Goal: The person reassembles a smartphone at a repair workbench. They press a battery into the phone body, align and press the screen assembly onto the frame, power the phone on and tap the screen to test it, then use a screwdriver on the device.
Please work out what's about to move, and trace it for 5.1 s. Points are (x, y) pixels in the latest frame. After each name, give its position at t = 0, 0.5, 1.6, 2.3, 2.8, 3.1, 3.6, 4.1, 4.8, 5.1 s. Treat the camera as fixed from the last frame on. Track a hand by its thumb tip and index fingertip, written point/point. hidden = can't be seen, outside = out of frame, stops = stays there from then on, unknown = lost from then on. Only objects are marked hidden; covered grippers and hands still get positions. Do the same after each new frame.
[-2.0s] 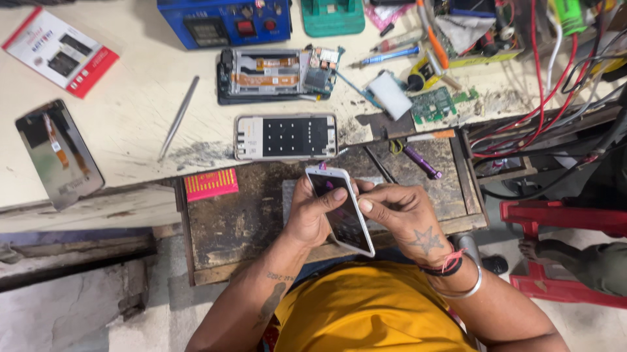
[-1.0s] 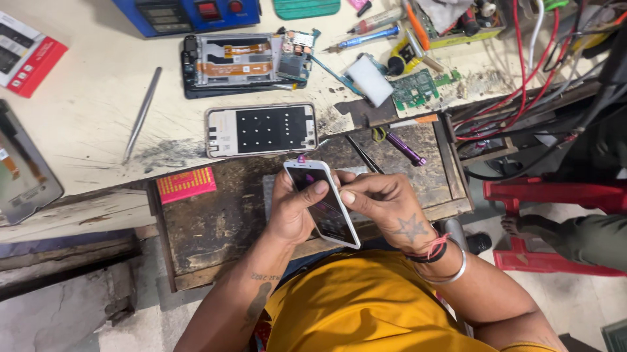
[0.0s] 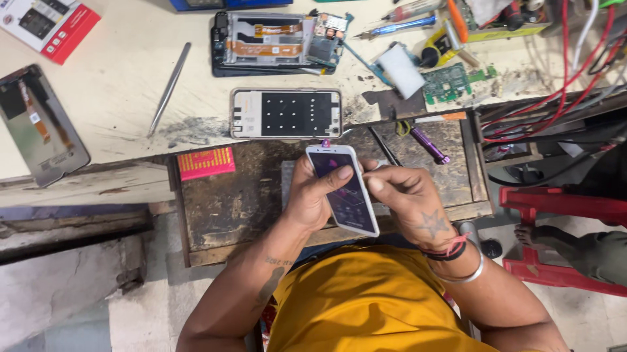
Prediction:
white smartphone with printed screen film: (343, 191) (346, 175) (351, 166) (414, 158) (401, 164) (400, 165) (383, 206) (343, 192) (342, 191) (346, 196)
left hand: (348, 169)/(354, 162) (345, 162)/(355, 144) (349, 164)/(376, 148) (372, 189)/(385, 157) (382, 188)/(382, 179) (381, 189)/(381, 181) (357, 211)/(351, 206) (328, 183)/(322, 171) (334, 190)/(321, 169) (333, 196)/(322, 184)
right hand: (374, 183)/(362, 179) (362, 196)/(354, 189) (360, 198)/(351, 188) (404, 190)/(398, 176) (397, 194)/(393, 181) (394, 199)/(390, 184) (411, 199)/(412, 175) (373, 197)/(378, 186) (371, 195)/(378, 174) (380, 209)/(394, 173)

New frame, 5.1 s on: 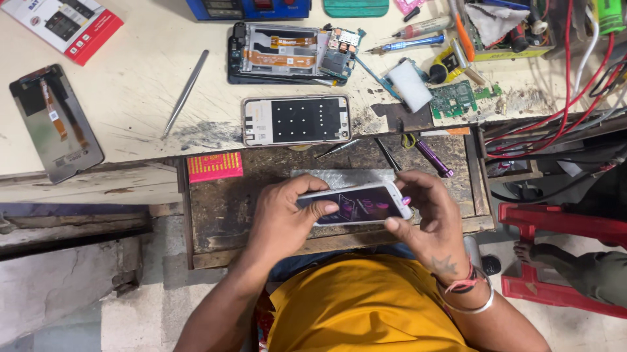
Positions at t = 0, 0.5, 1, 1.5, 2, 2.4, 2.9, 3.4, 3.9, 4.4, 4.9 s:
white smartphone with printed screen film: (351, 205) (340, 199) (305, 211) (292, 209) (291, 205) (342, 215) (347, 205) (351, 199) (349, 199) (349, 199) (353, 201)
rose-gold phone back cover with black lining: (296, 120) (296, 120) (296, 120) (328, 129) (372, 153) (383, 207) (370, 193) (372, 186) (369, 186) (368, 193) (364, 201)
left hand: (337, 205)/(327, 193) (360, 234)/(336, 183) (309, 219)/(306, 177) (296, 215)/(296, 176) (300, 216)/(293, 174) (348, 226)/(346, 188) (355, 207)/(356, 182) (362, 206)/(353, 177) (361, 206)/(351, 177) (362, 205)/(353, 177) (363, 212)/(356, 178)
right hand: (384, 220)/(398, 185) (360, 232)/(364, 214) (357, 154)/(356, 130) (385, 145)/(387, 132) (431, 143)/(429, 134) (414, 165)/(404, 156) (389, 218)/(391, 179) (416, 220)/(384, 200) (409, 219)/(380, 191) (392, 240)/(379, 200) (379, 257)/(373, 207)

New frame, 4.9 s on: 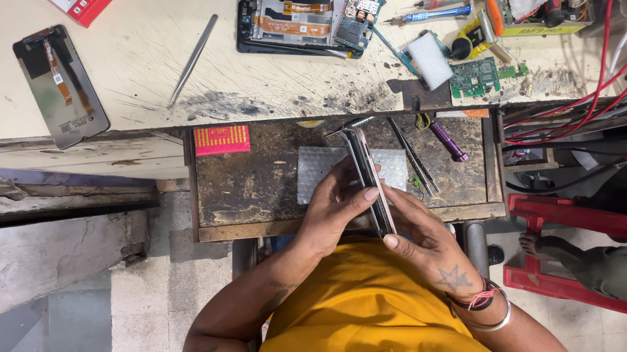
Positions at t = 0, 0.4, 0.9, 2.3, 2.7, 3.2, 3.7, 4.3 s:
white smartphone with printed screen film: (362, 183) (363, 184) (364, 184) (363, 182) (359, 183) (359, 188) (358, 189) (376, 222)
rose-gold phone back cover with black lining: (374, 182) (372, 184) (371, 184) (367, 180) (365, 179) (370, 181) (370, 182) (389, 176)
left hand: (372, 194)/(366, 159) (368, 194)/(369, 161) (369, 194)/(365, 156) (371, 195)/(360, 155) (373, 197)/(357, 155) (371, 201)/(356, 159) (379, 208)/(358, 166) (366, 254)/(334, 192)
right hand: (386, 240)/(382, 189) (385, 244)/(384, 190) (382, 244)/(380, 194) (380, 239)/(382, 196) (384, 228)/(383, 196) (391, 223)/(386, 191) (388, 216)/(391, 191) (403, 241)/(394, 225)

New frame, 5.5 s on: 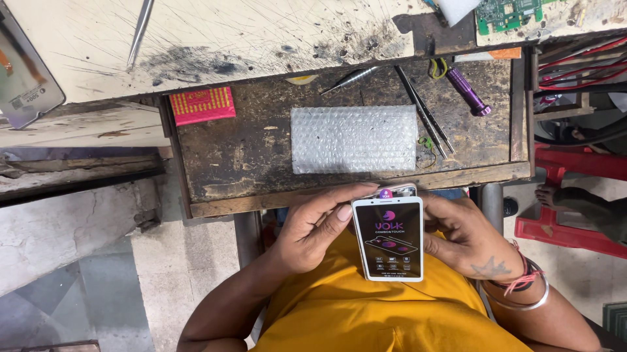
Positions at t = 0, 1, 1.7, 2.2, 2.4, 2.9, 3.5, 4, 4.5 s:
white smartphone with printed screen film: (390, 240) (393, 245) (395, 252) (399, 251) (399, 252) (401, 256) stops
rose-gold phone back cover with black lining: (398, 193) (403, 199) (393, 210) (394, 209) (396, 210) (397, 214) (398, 219) stops
left hand: (347, 212)/(370, 191) (355, 215)/(377, 196) (367, 227)/(381, 190) (375, 221)/(382, 195) (375, 223)/(383, 199) (377, 225)/(387, 202) (380, 230)/(386, 205) (375, 232)/(381, 208) (376, 235)/(383, 208)
right hand: (414, 239)/(398, 206) (412, 225)/(406, 183) (398, 233)/(396, 182) (410, 209)/(401, 193) (410, 207)/(401, 200) (411, 211)/(406, 203) (414, 216)/(408, 208) (418, 225)/(414, 201) (420, 220)/(417, 205)

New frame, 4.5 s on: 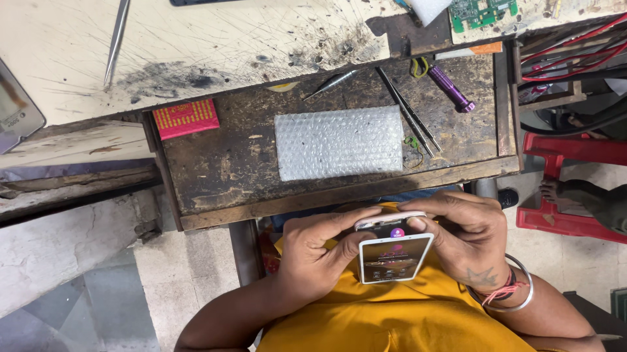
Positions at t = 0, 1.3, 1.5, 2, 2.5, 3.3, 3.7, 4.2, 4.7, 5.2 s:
white smartphone with printed screen film: (393, 258) (390, 251) (391, 255) (387, 250) (388, 244) (388, 240) (386, 238) (379, 239) (369, 248) (350, 227)
rose-gold phone back cover with black lining: (389, 222) (387, 216) (386, 217) (383, 214) (385, 205) (385, 199) (381, 196) (365, 198) (354, 208) (378, 220)
left hand: (368, 237)/(374, 210) (358, 260)/(367, 242) (355, 270)/(364, 236) (359, 261)/(369, 242) (364, 248)/(357, 250) (367, 220)/(366, 220) (362, 221)/(367, 218) (353, 223)/(357, 217) (338, 232)/(347, 230) (317, 215)/(333, 187)
right hand: (411, 219)/(408, 204) (411, 212)/(410, 196) (409, 213)/(407, 198) (408, 213)/(405, 197) (412, 206)/(406, 191) (410, 198)/(403, 183) (406, 215)/(403, 213) (402, 229)/(398, 222) (397, 244)/(397, 239) (384, 236)/(383, 219)

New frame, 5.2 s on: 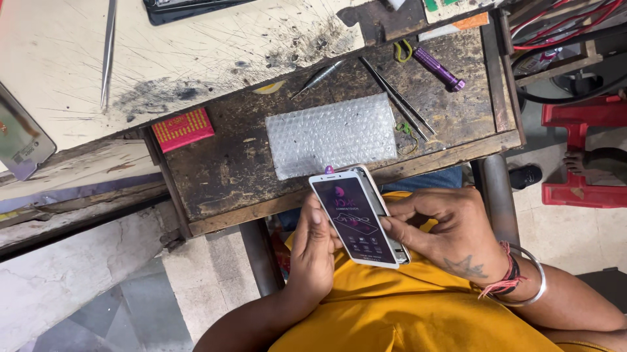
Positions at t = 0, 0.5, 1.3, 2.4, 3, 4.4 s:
white smartphone with printed screen film: (354, 220) (348, 202) (338, 190) (337, 193) (335, 193) (349, 174)
rose-gold phone back cover with black lining: (380, 210) (349, 190) (339, 181) (338, 179) (342, 175) (356, 166)
left hand: (319, 210)/(334, 181) (364, 199)/(324, 153) (355, 184)/(300, 146) (346, 183)/(297, 145) (337, 186)/(302, 139) (377, 175)/(327, 126)
right hand: (387, 226)/(385, 209) (378, 225)/(380, 199) (396, 210)/(389, 182) (399, 194)/(400, 176) (398, 191)/(396, 169) (378, 207)/(380, 171)

